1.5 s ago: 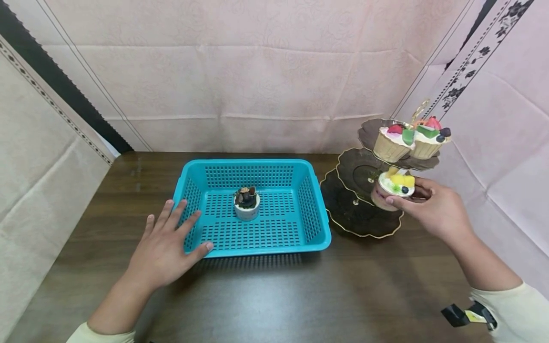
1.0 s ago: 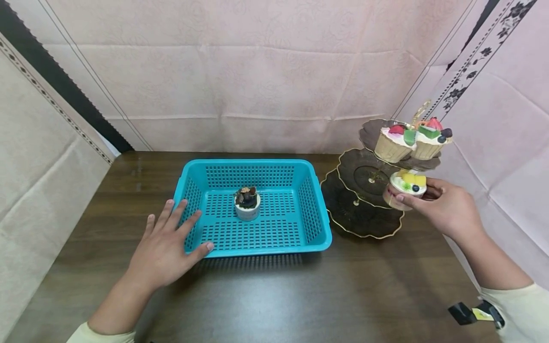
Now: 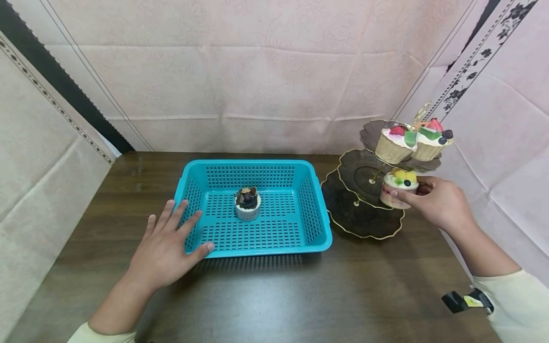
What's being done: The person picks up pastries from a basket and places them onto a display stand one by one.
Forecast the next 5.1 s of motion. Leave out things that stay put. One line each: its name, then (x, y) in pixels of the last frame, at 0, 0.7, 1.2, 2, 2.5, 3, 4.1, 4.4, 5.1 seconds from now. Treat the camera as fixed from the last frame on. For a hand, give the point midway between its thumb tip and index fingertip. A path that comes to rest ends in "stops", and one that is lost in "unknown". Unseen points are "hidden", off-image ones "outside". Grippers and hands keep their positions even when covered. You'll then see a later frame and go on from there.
right hand: (401, 188) (401, 189) (403, 188) (409, 194) (389, 206) (359, 211) (295, 202) (282, 203) (268, 205)

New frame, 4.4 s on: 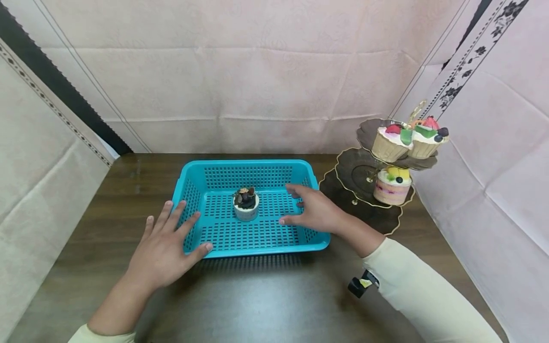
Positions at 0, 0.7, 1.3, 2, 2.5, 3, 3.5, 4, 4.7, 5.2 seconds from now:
right hand: (280, 203) (266, 204) (257, 205) (251, 203) (250, 204) (249, 204) (248, 204) (247, 204) (247, 200) (254, 198)

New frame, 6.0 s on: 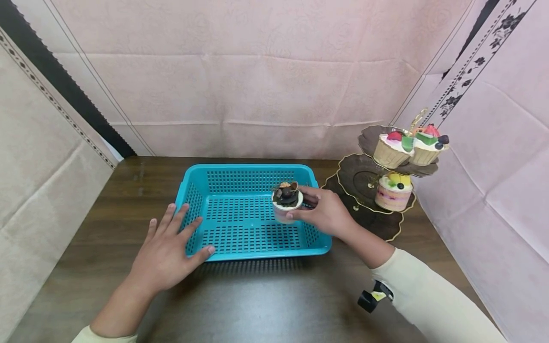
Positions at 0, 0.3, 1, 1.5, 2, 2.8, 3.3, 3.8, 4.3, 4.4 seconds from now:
round cake with chocolate topping: (287, 203) (301, 206) (328, 210) (347, 215) (358, 225) (371, 235) (382, 232) stops
right hand: (289, 201) (304, 203) (332, 208) (352, 213) (363, 223) (377, 233) (388, 230) stops

